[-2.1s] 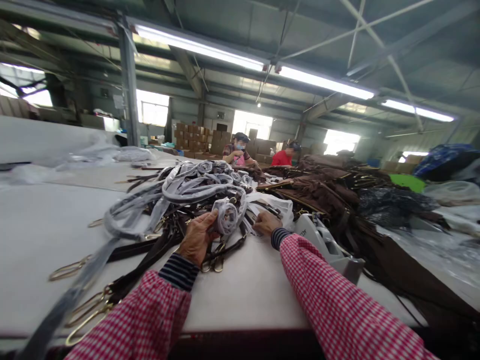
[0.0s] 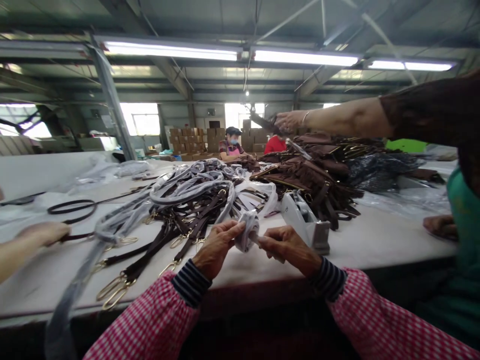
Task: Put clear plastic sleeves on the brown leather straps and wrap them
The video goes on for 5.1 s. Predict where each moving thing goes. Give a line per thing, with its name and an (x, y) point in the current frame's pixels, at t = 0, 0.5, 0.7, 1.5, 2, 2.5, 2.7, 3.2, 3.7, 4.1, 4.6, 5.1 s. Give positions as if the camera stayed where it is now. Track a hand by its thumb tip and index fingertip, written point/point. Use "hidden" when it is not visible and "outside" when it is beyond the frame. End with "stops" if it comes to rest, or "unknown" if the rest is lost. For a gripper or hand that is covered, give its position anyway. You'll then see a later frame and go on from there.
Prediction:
coiled strap in clear plastic sleeve: (247, 231) (256, 232) (253, 237) (254, 238) (251, 238) (254, 240) (253, 240) (254, 240) (258, 240) (251, 234) (257, 241) (258, 241)
brown and white paper strip: (255, 239) (256, 244) (261, 249) (256, 239) (256, 239) (256, 240) (256, 240) hidden hidden hidden (260, 253) (259, 250)
left hand: (248, 222)/(249, 233) (259, 237)/(254, 242) (260, 248)/(257, 250) (252, 251)/(255, 219) (259, 250)/(254, 244) (261, 248)/(261, 248) (260, 250)/(258, 250) (264, 252)/(259, 252) (263, 251)/(263, 251) (260, 245)/(257, 255) (260, 253)/(259, 250) (263, 254)/(258, 253)
right hand: (260, 237)/(266, 250) (266, 251)/(257, 254) (266, 253)/(257, 256) (261, 248)/(257, 238) (259, 248)/(258, 247) (257, 244)/(255, 247) (257, 244)/(254, 242) (259, 244)/(259, 246) (259, 243)/(260, 244) (257, 248)/(254, 249) (271, 263)/(258, 249) (278, 264)/(260, 249)

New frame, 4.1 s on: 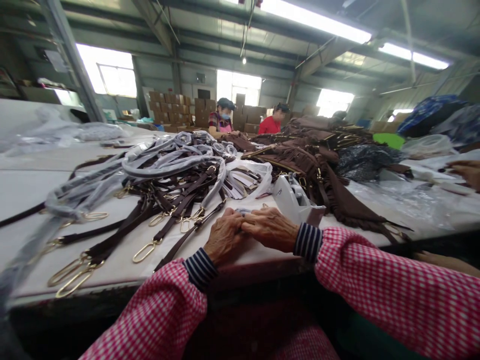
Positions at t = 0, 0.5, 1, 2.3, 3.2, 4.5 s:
coiled strap in clear plastic sleeve: (243, 215) (248, 223) (250, 223) (234, 214) (235, 211) (242, 208)
brown and white paper strip: hidden (252, 235) (250, 231) (239, 213) (237, 211) (241, 209)
piece of clear tape: hidden hidden hidden (320, 207) (250, 211) hidden
left hand: (252, 226)/(248, 236) (251, 235)/(251, 232) (254, 236)/(249, 235) (242, 213)/(238, 219) stops
right hand: (248, 229)/(245, 230) (262, 245)/(250, 231) (269, 245)/(251, 231) (324, 206)/(327, 208) (253, 214)/(260, 226) (245, 219)/(243, 217)

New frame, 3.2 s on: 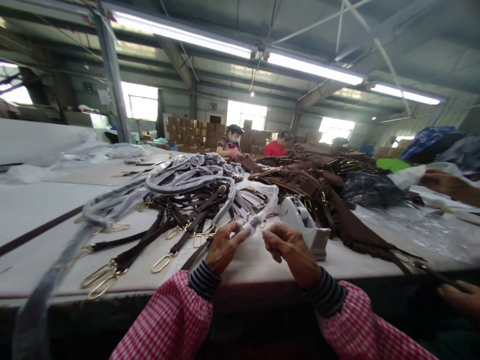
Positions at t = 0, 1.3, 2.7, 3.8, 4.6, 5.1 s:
coiled strap in clear plastic sleeve: (245, 229) (252, 226) (250, 225) (255, 287) hidden hidden
left hand: (250, 229)/(248, 236) (251, 231)/(249, 236) (250, 235)/(249, 236) (234, 214)/(232, 225) (239, 225)/(239, 227) (223, 230)/(230, 230)
right hand: (263, 232)/(269, 244) (255, 237)/(252, 235) (253, 223)/(252, 232) (269, 291)/(269, 296) (231, 230)/(227, 229) (240, 215)/(237, 223)

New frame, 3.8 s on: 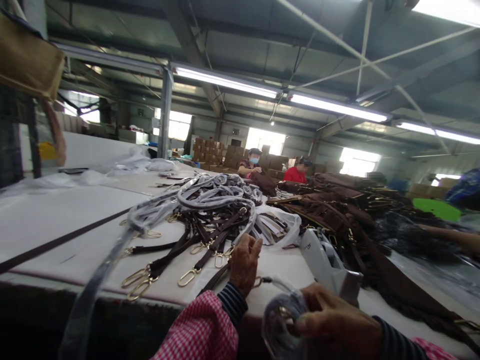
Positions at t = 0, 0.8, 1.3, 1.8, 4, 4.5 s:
long brown strap in clear plastic sleeve: (248, 224) (248, 224) (248, 224) (248, 229) hidden outside
left hand: (260, 238)/(257, 249) (262, 250)/(262, 253) (245, 253)/(251, 255) (244, 251)/(241, 247) unknown
right hand: (300, 332)/(298, 339) (252, 255)/(248, 253) (263, 240)/(259, 248) (273, 265)/(268, 269) unknown

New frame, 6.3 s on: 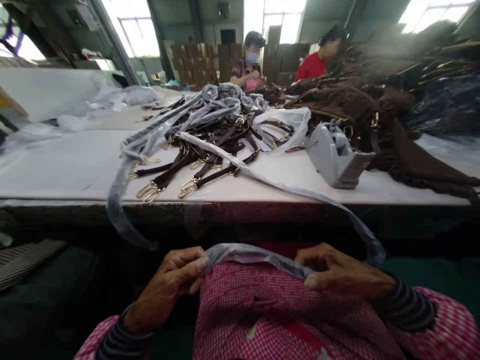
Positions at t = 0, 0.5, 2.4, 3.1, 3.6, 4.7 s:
long brown strap in clear plastic sleeve: (353, 222) (342, 210) (328, 261) (297, 260) (285, 254) (299, 319)
left hand: (210, 256)/(203, 278) (216, 260)/(205, 284) (304, 281)/(300, 273) (302, 264)/(302, 288) (286, 265)/(278, 256) (286, 322)/(277, 327)
right hand: (307, 285)/(306, 284) (278, 245)/(279, 245) (307, 275)/(288, 257) (308, 234)/(291, 220) (301, 249)/(300, 253) (322, 308)/(337, 316)

